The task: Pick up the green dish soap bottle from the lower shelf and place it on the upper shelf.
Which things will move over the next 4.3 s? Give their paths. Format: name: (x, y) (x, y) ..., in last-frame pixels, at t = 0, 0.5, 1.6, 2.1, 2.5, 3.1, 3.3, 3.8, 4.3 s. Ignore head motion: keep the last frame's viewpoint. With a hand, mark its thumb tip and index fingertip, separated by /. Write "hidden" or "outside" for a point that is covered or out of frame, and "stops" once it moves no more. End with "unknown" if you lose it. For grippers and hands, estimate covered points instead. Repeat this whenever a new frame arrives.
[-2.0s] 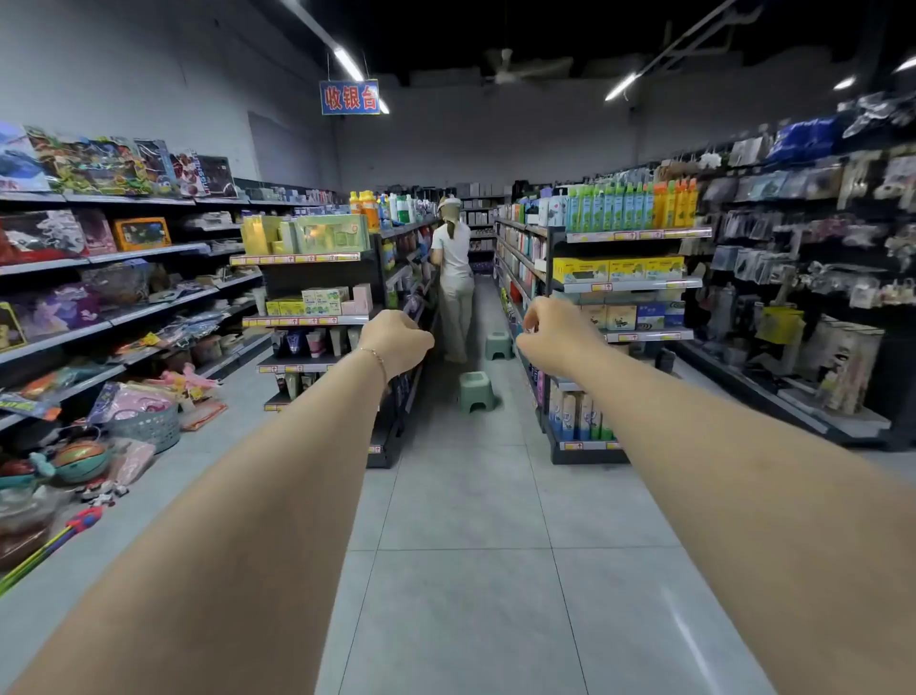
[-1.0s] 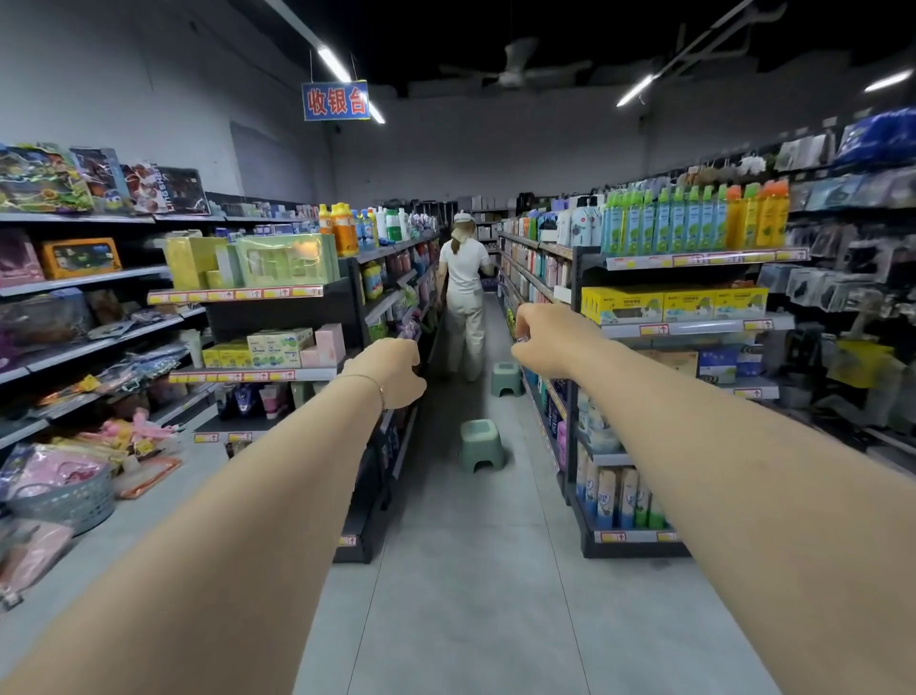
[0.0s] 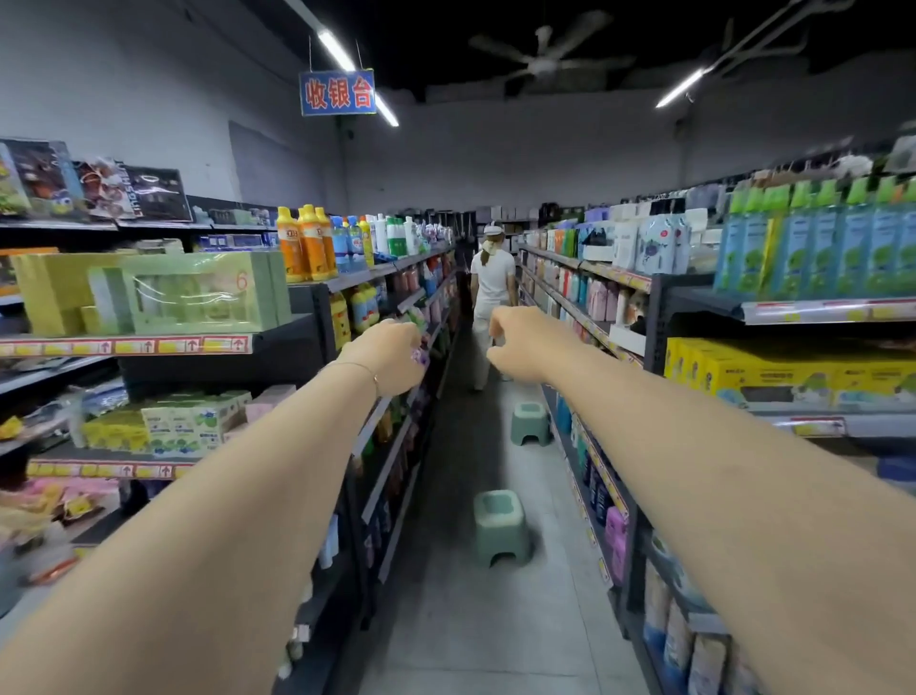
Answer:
left hand: (416, 360)/(418, 342) (442, 345)/(441, 335) (419, 320)/(419, 315) (420, 339)/(417, 333) (407, 349)/(404, 346) (385, 361)/(380, 357) (381, 364)/(373, 358) (379, 375)/(371, 369) (381, 380)/(376, 380)
right hand: (493, 345)/(496, 338) (481, 328)/(483, 325) (437, 313)/(438, 311) (427, 328)/(427, 327) (418, 338)/(417, 337) (398, 350)/(395, 348) (392, 352)/(386, 349) (388, 360)/(386, 359) (379, 372)/(376, 372)

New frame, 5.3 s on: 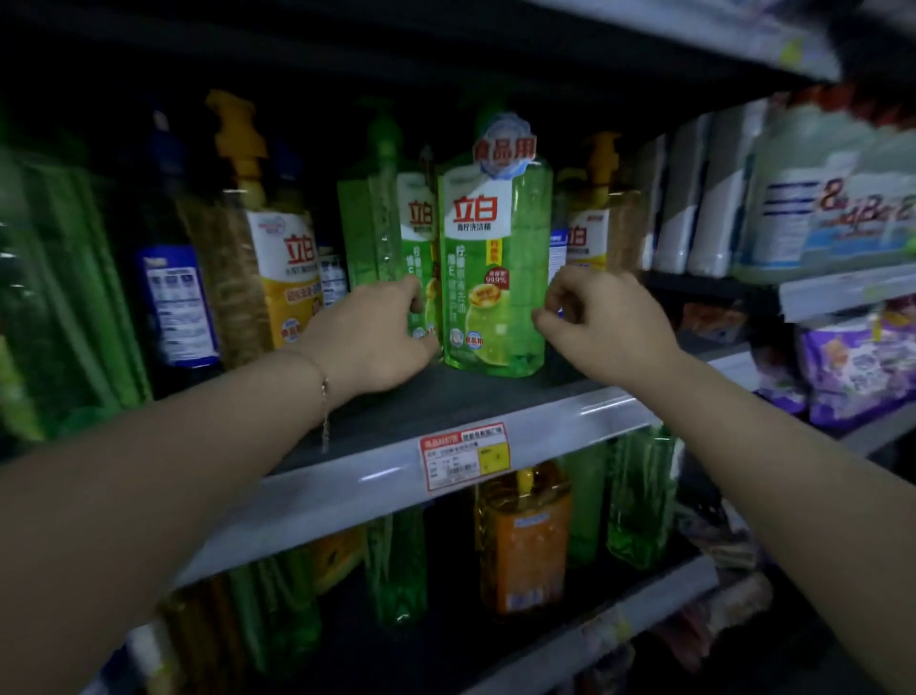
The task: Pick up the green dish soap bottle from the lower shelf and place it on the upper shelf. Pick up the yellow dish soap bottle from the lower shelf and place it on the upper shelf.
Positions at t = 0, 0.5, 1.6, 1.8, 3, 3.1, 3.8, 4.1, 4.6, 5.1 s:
green dish soap pump bottle: (494, 258) (494, 260) (379, 263) (267, 248) outside outside outside outside outside outside
left hand: (442, 333)/(424, 309) (473, 354)/(455, 315) (383, 401)/(333, 239) (273, 431)/(209, 235) outside outside outside outside outside outside
right hand: (534, 311)/(549, 311) (462, 291)/(520, 258) (371, 379)/(392, 276) (249, 405)/(300, 264) outside outside outside outside outside/(103, 671) outside/(111, 666)

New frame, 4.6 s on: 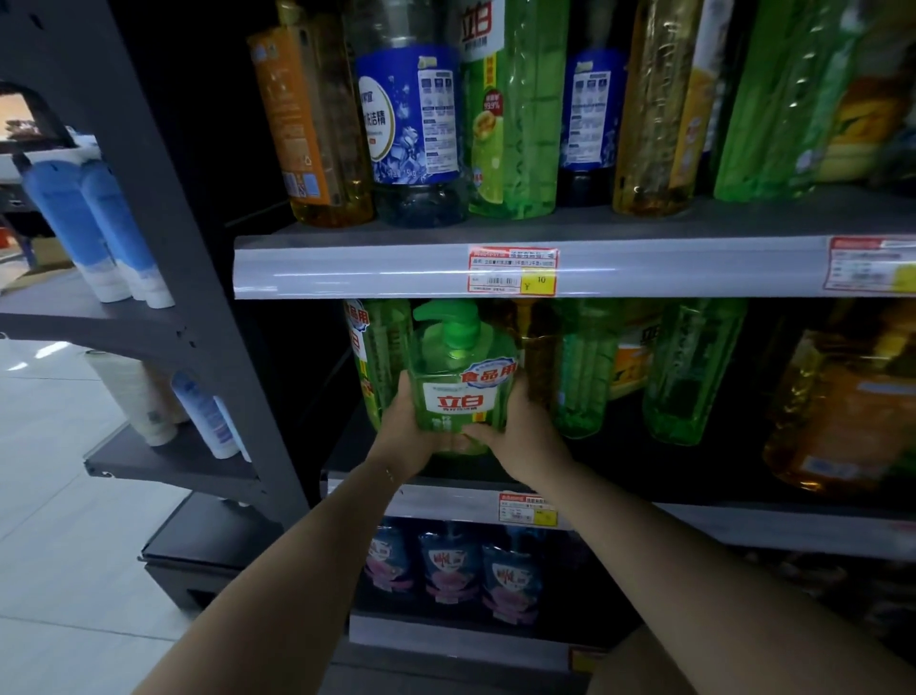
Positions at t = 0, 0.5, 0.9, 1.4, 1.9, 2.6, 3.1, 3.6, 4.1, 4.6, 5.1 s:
yellow dish soap pump bottle: (534, 358) (534, 358) (534, 358) (527, 376) (552, 400) (593, 420) (855, 403) (901, 382) (782, 397) (751, 406) (762, 418)
left hand: (468, 451)/(441, 376) (461, 421)/(428, 406) (460, 424)/(438, 427) (474, 436)/(469, 422) (519, 425)/(498, 408) (586, 473)/(565, 389) (801, 457)/(767, 325) (816, 424)/(818, 337) (769, 437)/(739, 358) (761, 442)/(720, 371) (774, 470)/(734, 368)
right hand: (461, 426)/(493, 371) (458, 387)/(490, 374) (519, 383)/(550, 354) (515, 352)/(547, 331) (529, 395)/(566, 338) (589, 467)/(595, 348) (858, 438)/(902, 268) (898, 434)/outside (791, 413)/(808, 325) (740, 424)/(773, 331) (751, 455)/(778, 343)

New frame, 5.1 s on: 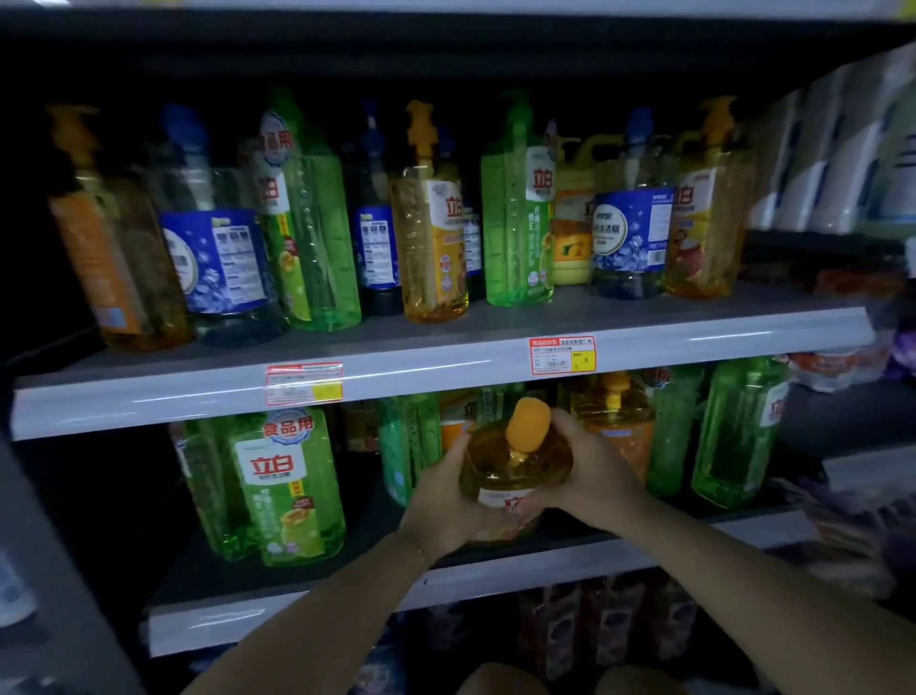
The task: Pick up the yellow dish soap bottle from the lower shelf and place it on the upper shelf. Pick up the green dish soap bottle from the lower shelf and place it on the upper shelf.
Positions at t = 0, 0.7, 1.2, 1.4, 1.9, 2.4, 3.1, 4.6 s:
yellow dish soap pump bottle: (515, 474) (346, 263) (126, 253) (100, 258) (121, 260) (107, 267) stops
green dish soap pump bottle: (306, 232) (306, 232) (306, 232) (306, 232) (306, 232) (306, 232) (311, 226) (361, 181)
left hand: (529, 515)/(499, 436) (354, 300)/(294, 193) (111, 244)/(37, 160) (75, 233)/outside (86, 224)/(17, 168) (61, 230)/(5, 200) (290, 304)/(282, 298) (369, 312)/(317, 201)
right hand: (511, 506)/(521, 414) (340, 282)/(347, 116) (88, 221)/(90, 99) (50, 205)/(100, 117) (115, 325)/(136, 204) (149, 311)/(151, 246) (287, 288)/(341, 255) (365, 303)/(401, 180)

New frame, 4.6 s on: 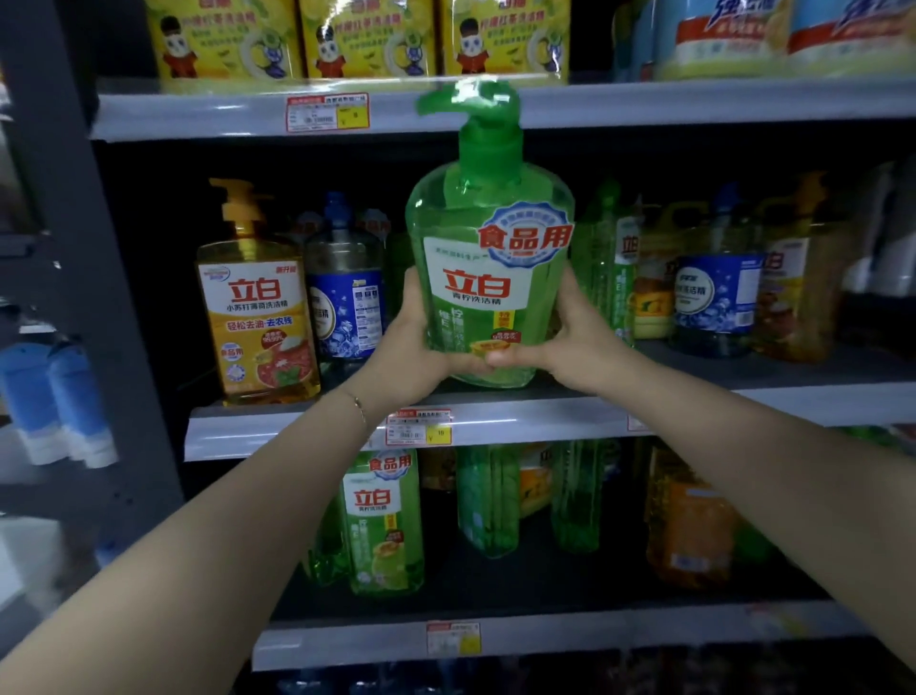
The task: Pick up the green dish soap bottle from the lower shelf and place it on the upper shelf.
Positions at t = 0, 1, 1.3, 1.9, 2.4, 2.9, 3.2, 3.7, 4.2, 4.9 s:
green dish soap pump bottle: (382, 519) (382, 519) (382, 519) (382, 519) (379, 507) (365, 524) (308, 569) (305, 547) (323, 550) (368, 526)
green dish soap pump bottle: (490, 258) (483, 527) (482, 512) stops
left hand: (486, 368)/(448, 272) (489, 602)/(461, 535) (481, 580)/(460, 510) (488, 541)/(446, 522) (434, 509)/(336, 509) (406, 548)/(343, 523) (372, 598)/(342, 567) (370, 581)/(290, 551) (347, 600)/(317, 537) (373, 576)/(348, 497)
right hand: (488, 361)/(520, 256) (499, 593)/(498, 517) (495, 575)/(493, 518) (491, 542)/(515, 515) (436, 581)/(434, 569) (432, 565)/(435, 523) (369, 601)/(370, 515) (333, 609)/(357, 540) (317, 602)/(361, 520) (377, 571)/(400, 475)

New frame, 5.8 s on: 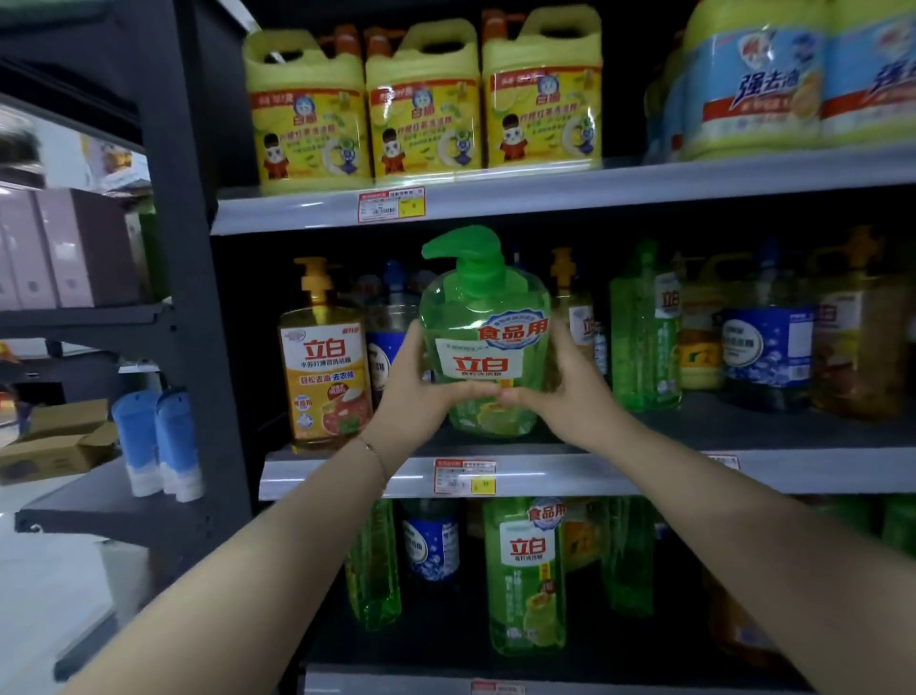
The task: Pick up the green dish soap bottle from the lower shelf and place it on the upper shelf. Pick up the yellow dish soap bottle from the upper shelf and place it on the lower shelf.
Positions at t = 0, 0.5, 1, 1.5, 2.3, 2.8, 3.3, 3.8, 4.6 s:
yellow dish soap pump bottle: (572, 308) (572, 308) (572, 308) (566, 353) (563, 355) (568, 353) (492, 378) (433, 554) (447, 569)
left hand: (488, 396)/(460, 331) (488, 365)/(463, 331) (493, 371)/(441, 338) (483, 383)/(475, 367) (532, 398)/(512, 378) (553, 389)/(531, 344) (476, 446)/(454, 364) (409, 611)/(400, 529) (433, 600)/(422, 551)
right hand: (497, 394)/(520, 311) (491, 361)/(515, 316) (502, 412)/(522, 361) (536, 375)/(585, 339) (544, 372)/(557, 352) (558, 391)/(579, 334) (487, 446)/(502, 376) (431, 608)/(441, 552) (454, 569)/(471, 585)

